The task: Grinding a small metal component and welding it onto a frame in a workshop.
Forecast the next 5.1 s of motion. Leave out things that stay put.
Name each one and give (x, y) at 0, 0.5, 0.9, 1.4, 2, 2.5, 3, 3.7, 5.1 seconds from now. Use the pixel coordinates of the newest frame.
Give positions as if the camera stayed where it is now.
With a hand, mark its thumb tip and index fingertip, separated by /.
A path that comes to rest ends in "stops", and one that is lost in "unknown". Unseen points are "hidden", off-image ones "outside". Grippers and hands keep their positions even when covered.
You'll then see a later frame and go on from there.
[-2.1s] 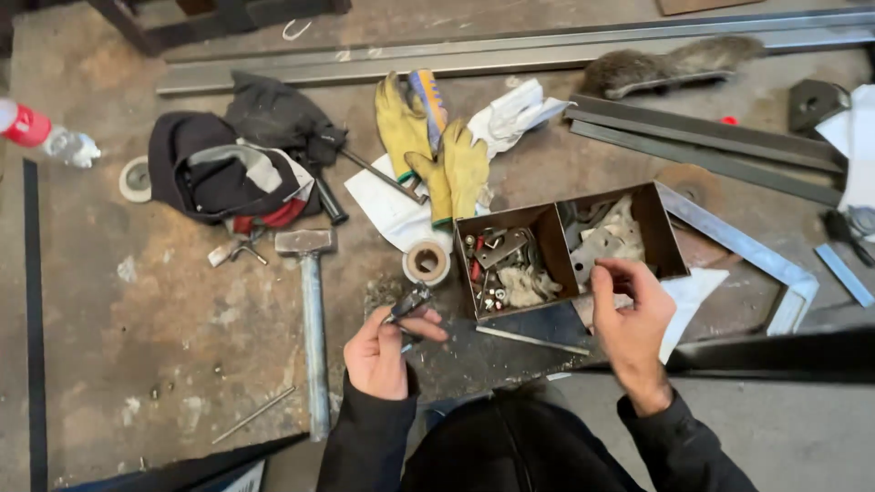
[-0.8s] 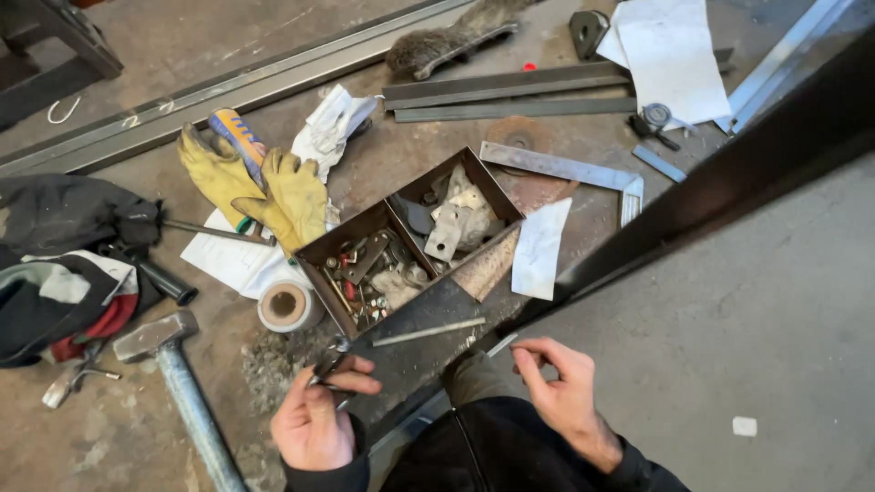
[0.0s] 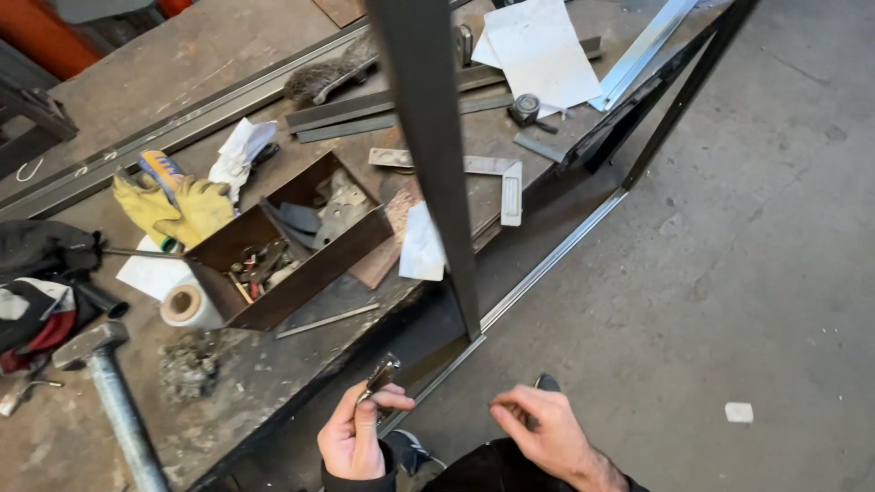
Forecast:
small metal latch with bent rod: (380, 376) (565, 248) (576, 144) (562, 128) (614, 96) (634, 85) (636, 80) (640, 20) outside
large creased paper sheet: (543, 52) (543, 52) (543, 52) (546, 48) outside outside stops
smaller paper sheet with handwritten notes: (484, 51) (484, 51) (484, 51) (484, 51) (484, 51) (517, 43) outside (697, 51) (752, 37)
left hand: (366, 400)/(383, 374) (562, 267)/(556, 253) (573, 160)/(563, 145) (569, 145)/(535, 118) (628, 112)/(589, 97) (648, 103)/(607, 90) (647, 95)/(609, 84) (654, 38)/(614, 31) outside
right hand: (497, 413)/(495, 413) (682, 281)/(680, 281) (695, 207)/(690, 205) (594, 76)/(597, 63) outside (553, 67)/(536, 30) outside outside outside/(703, 7)

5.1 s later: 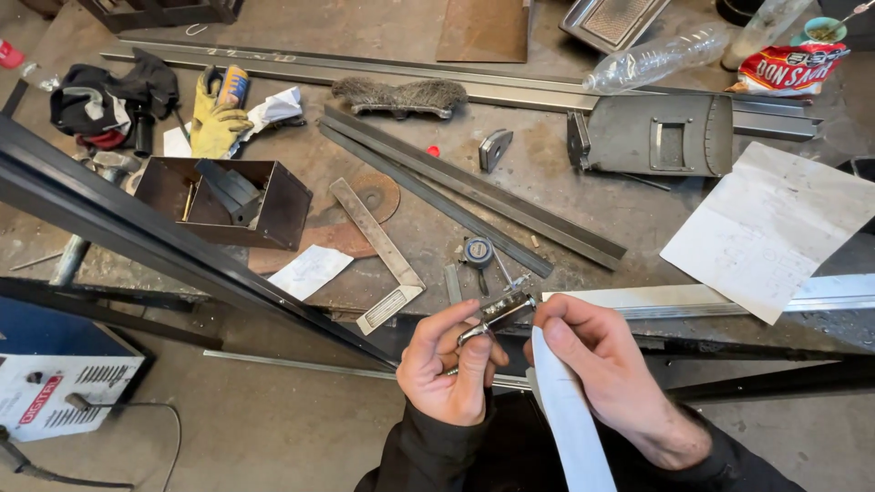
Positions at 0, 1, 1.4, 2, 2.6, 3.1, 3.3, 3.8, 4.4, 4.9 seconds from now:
small metal latch with bent rod: (500, 312) (518, 307) (516, 312) (518, 314) (520, 312) (526, 313) (529, 315) (535, 325) (526, 314) (515, 295)
smaller paper sheet with handwritten notes: (571, 414) (595, 432) (590, 444) (590, 447) (609, 446) (612, 447) (613, 453) (620, 462) (643, 471) (728, 361)
left hand: (485, 337)/(472, 303) (488, 324)/(489, 305) (490, 332)/(488, 311) (496, 340)/(490, 318) (506, 341)/(496, 322) (516, 344)/(502, 324) (520, 348)/(508, 326) (533, 355)/(511, 331) (530, 338)/(506, 314) (464, 303)/(464, 262)
right hand: (546, 327)/(533, 336) (558, 312)/(539, 327) (558, 320)/(541, 337) (557, 319)/(543, 343) (570, 323)/(571, 353) (565, 319)/(568, 350) (568, 318)/(573, 350) (576, 322)/(580, 354) (624, 362)/(630, 392) (584, 320)/(575, 267)

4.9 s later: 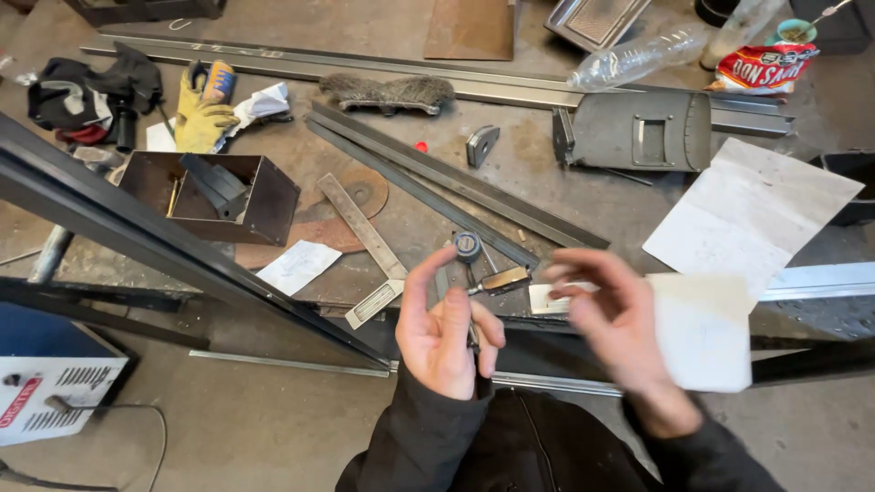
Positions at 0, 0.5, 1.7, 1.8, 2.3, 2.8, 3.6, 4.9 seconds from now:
small metal latch with bent rod: (500, 280) (532, 247) (567, 216) (567, 218) (554, 227) (539, 214) (531, 227) (471, 254)
left hand: (451, 289)/(451, 250) (486, 262)/(484, 211) (482, 300)/(479, 279) (480, 309)/(489, 295) (434, 276)/(430, 243) (497, 270)/(501, 310) (443, 224)/(461, 271) (482, 345)/(467, 347)
right hand: (568, 305)/(559, 254) (542, 257)/(538, 228) (594, 231)/(576, 188) (590, 232)/(574, 190) (580, 246)/(569, 195) (576, 224)/(547, 186) (563, 231)/(533, 198) (503, 242)/(470, 219)

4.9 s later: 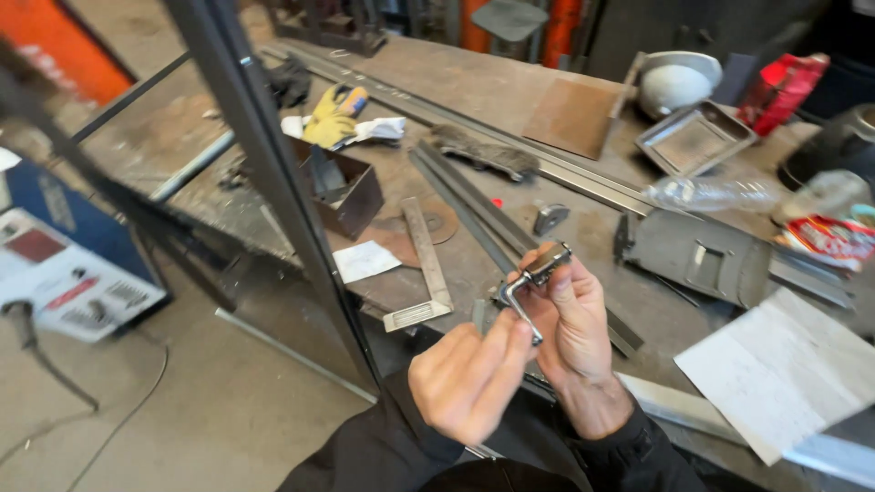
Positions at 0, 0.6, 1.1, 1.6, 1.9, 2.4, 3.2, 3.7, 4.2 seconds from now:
small metal latch with bent rod: (539, 269) (392, 377) outside outside outside outside outside outside outside
left hand: (529, 332)/(523, 322) (392, 477)/(400, 465) outside outside outside outside outside outside outside
right hand: (562, 274)/(540, 252) (411, 374)/(394, 352) outside outside outside outside outside outside outside

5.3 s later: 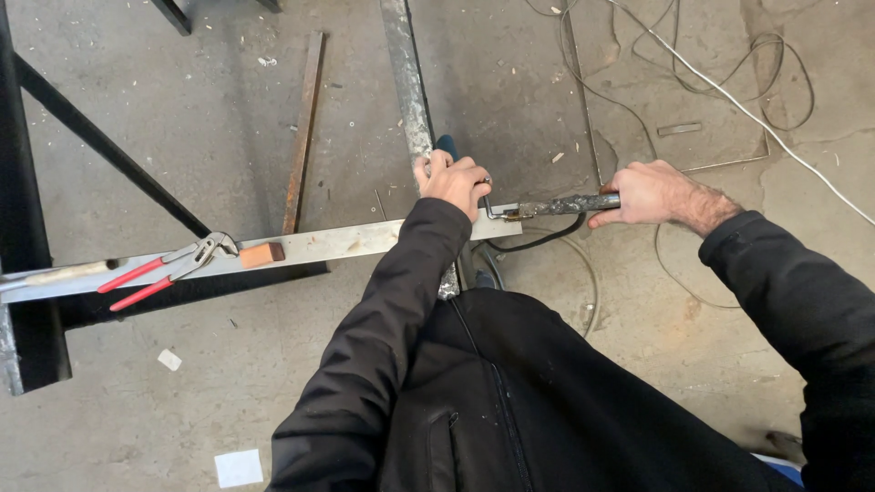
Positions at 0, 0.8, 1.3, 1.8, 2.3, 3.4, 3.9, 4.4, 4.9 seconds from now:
small metal latch with bent rod: (509, 213) (506, 219) (504, 223) (521, 223) (509, 229) (520, 226) stops
metal welding ground clamp: (569, 205) (574, 211) (565, 207) (553, 208) (544, 210) (553, 206) (564, 209) stops
blue-handled welding torch: (446, 146) (446, 146) (446, 146) (446, 146) (446, 146) (459, 154) (453, 117) (487, 226) (694, 434)
left hand: (492, 189)/(480, 189) (489, 191)/(484, 189) (494, 189)/(488, 187) (508, 190)/(499, 190) (500, 194)/(491, 193) (467, 158)/(457, 134) (466, 158)/(464, 110) (515, 318)/(481, 272) (575, 446)/(571, 424)
right hand: (596, 226)/(621, 216) (597, 233)/(625, 229) (589, 230)/(616, 225) (579, 231)/(602, 228) (571, 240)/(597, 229) (589, 234)/(586, 191) (628, 204)/(639, 186) (552, 349)/(519, 258) (645, 427)/(655, 389)

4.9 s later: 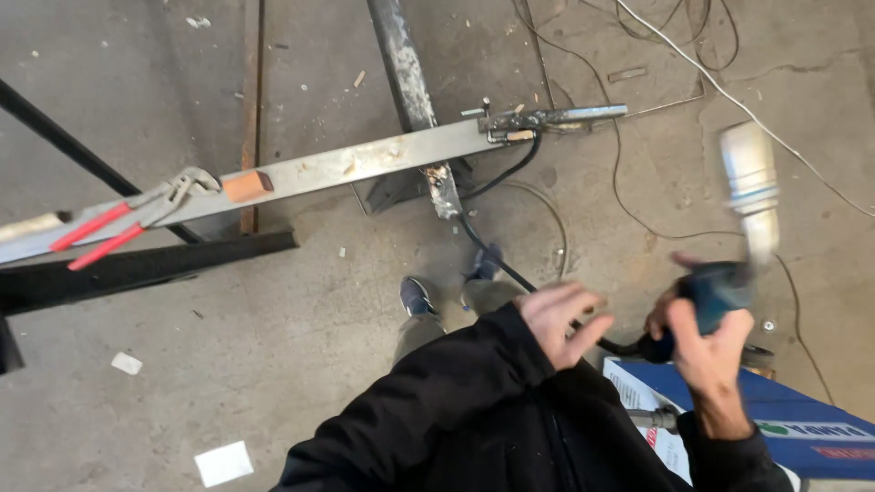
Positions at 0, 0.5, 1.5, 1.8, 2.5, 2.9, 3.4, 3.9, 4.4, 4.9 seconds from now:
blue-handled welding torch: (718, 290) (633, 253) (622, 242) (620, 242) (612, 239) (613, 237) (621, 237) (603, 255) (612, 274) (433, 245)
left hand: (613, 319)/(603, 304) (627, 218)/(631, 222) (600, 184)/(575, 173) (599, 184)/(573, 171) (589, 179)/(565, 166) (583, 175)/(564, 164) (608, 195)/(595, 177) (594, 208)/(572, 199) (604, 221)/(587, 225) (444, 260)/(449, 235)
right hand: (673, 293)/(678, 257) (637, 253)/(619, 261) (639, 225)/(604, 263) (644, 226)/(606, 268) (627, 220)/(601, 272) (627, 222)/(598, 250) (625, 225)/(602, 263) (615, 244)/(584, 264) (632, 270)/(598, 275) (563, 177)/(581, 171)

